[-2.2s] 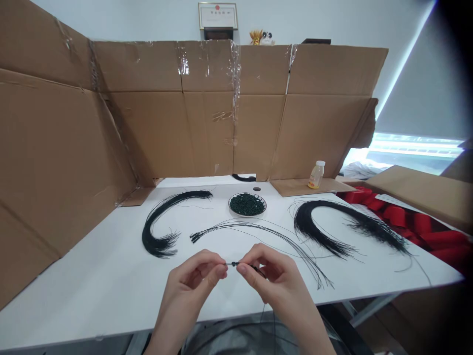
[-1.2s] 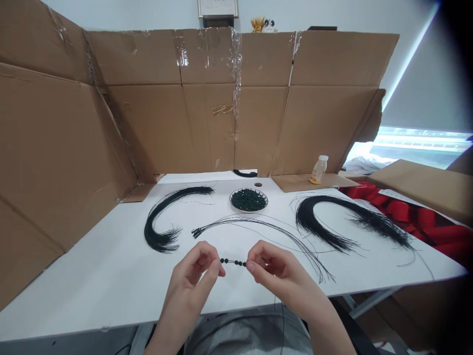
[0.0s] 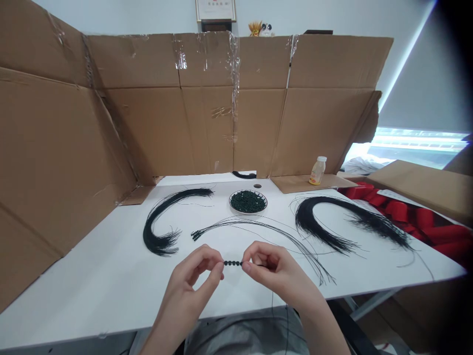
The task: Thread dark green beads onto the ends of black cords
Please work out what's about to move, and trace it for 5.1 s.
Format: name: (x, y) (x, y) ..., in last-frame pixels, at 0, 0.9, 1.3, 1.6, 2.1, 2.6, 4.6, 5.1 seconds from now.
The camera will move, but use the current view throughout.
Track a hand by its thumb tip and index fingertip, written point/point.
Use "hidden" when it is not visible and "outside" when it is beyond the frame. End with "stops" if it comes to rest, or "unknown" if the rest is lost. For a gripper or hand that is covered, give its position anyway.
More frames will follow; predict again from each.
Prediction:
black cord strung with dark green beads: (234, 263) (232, 263) (233, 262) (233, 259) (236, 265) (237, 278) (232, 281) (231, 276)
left hand: (221, 261)/(221, 273) (220, 262)/(219, 277) (222, 258)/(224, 276) (219, 258)/(221, 270) (223, 272)/(228, 274) (229, 293)/(233, 302) (227, 292)/(224, 289) (223, 286)/(221, 283)
right hand: (237, 264)/(244, 271) (236, 260)/(241, 270) (236, 259)/(243, 268) (235, 256)/(244, 266) (239, 261)/(247, 270) (238, 274)/(247, 276) unknown

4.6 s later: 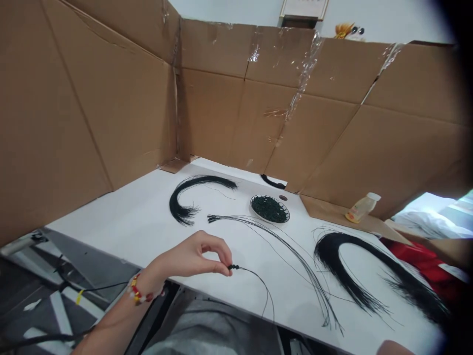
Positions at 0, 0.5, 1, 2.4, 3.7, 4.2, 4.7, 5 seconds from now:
black cord strung with dark green beads: (241, 268) (240, 263) (251, 276) (227, 213) (225, 215) hidden hidden hidden
left hand: (234, 275)/(231, 271) (230, 268)/(229, 265) (223, 258)/(233, 261) (217, 212)/(214, 209) (216, 217)/(215, 214) (216, 216)/(215, 212) (213, 211)/(213, 206) (187, 203)/(185, 202)

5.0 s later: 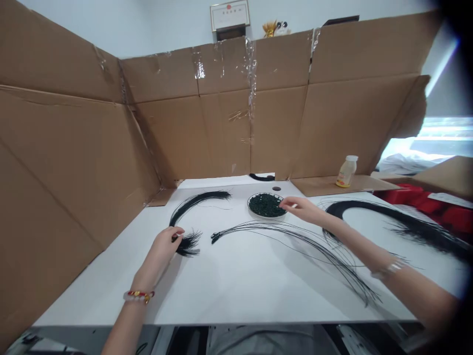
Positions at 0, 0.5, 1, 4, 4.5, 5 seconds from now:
thin black cord: hidden hidden hidden (365, 237) (434, 228) (381, 302)
right hand: (278, 208)/(279, 208) (268, 244)/(265, 251) (187, 246)/(188, 240) (359, 234)/(361, 232) (467, 237)/(433, 232) (399, 353)/(376, 347)

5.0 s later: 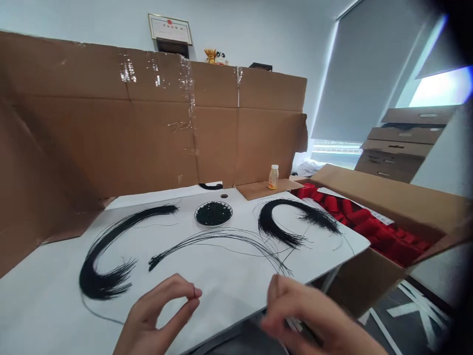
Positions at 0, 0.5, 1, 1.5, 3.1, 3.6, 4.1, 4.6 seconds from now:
thin black cord: (197, 298) (182, 317) (185, 313) (187, 295) (212, 257) (214, 266) (209, 269) (209, 273)
thin black cord: (272, 286) (262, 270) (264, 277) (194, 282) hidden hidden hidden hidden
left hand: (197, 296)/(196, 304) (184, 297)/(181, 305) (185, 292)/(186, 300) (189, 282)/(187, 273) (52, 290)/(59, 293) (202, 265)/(203, 267) (206, 270)/(206, 279) (203, 270)/(205, 272)
right hand: (281, 324)/(265, 328) (284, 261)/(270, 260) (272, 299)/(270, 312) (186, 291)/(191, 281) (314, 236)/(312, 243) (226, 267)/(219, 249) (212, 266)/(213, 276) (213, 270)/(215, 279)

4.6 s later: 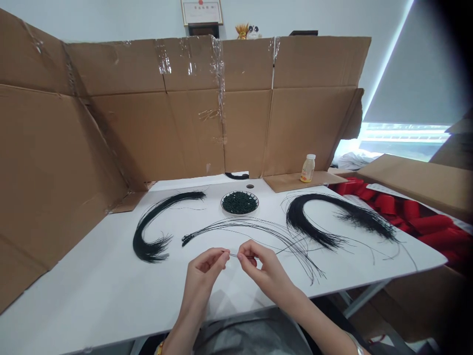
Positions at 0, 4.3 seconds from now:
thin black cord: (234, 255) (395, 221)
left hand: (229, 252)/(231, 253) (243, 208)/(239, 202)
right hand: (238, 254)/(240, 262) (396, 220)/(396, 220)

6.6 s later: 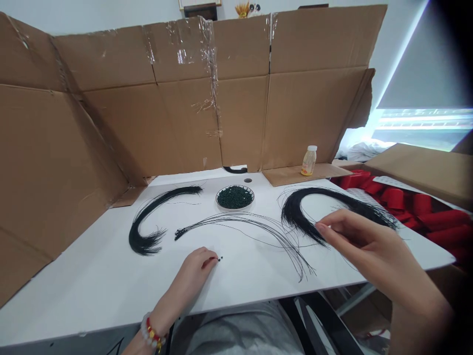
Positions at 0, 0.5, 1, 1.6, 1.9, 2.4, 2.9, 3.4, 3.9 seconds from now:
thin black cord: (316, 229) (230, 262) (245, 271) (253, 270) (252, 268) (248, 269) (248, 272) (247, 275) (247, 278)
dark green beads: (216, 259) (211, 260) (228, 261) (234, 259) (235, 258) (232, 258) (231, 260) (231, 265) (231, 268)
left hand: (217, 259)/(222, 264) (213, 256)/(217, 266) (228, 257)/(232, 259) (236, 255)/(236, 259) (235, 255)/(236, 258) (232, 254)/(233, 255) (233, 255)/(233, 256) (232, 266)/(233, 262) (230, 264)/(233, 264)
right hand: (315, 228)/(318, 234) (230, 265)/(239, 274) (244, 275)/(256, 287) (252, 276)/(265, 285) (251, 276)/(258, 284) (246, 276)/(250, 283) (249, 279)/(250, 288) (248, 284)/(251, 292) (249, 284)/(250, 293)

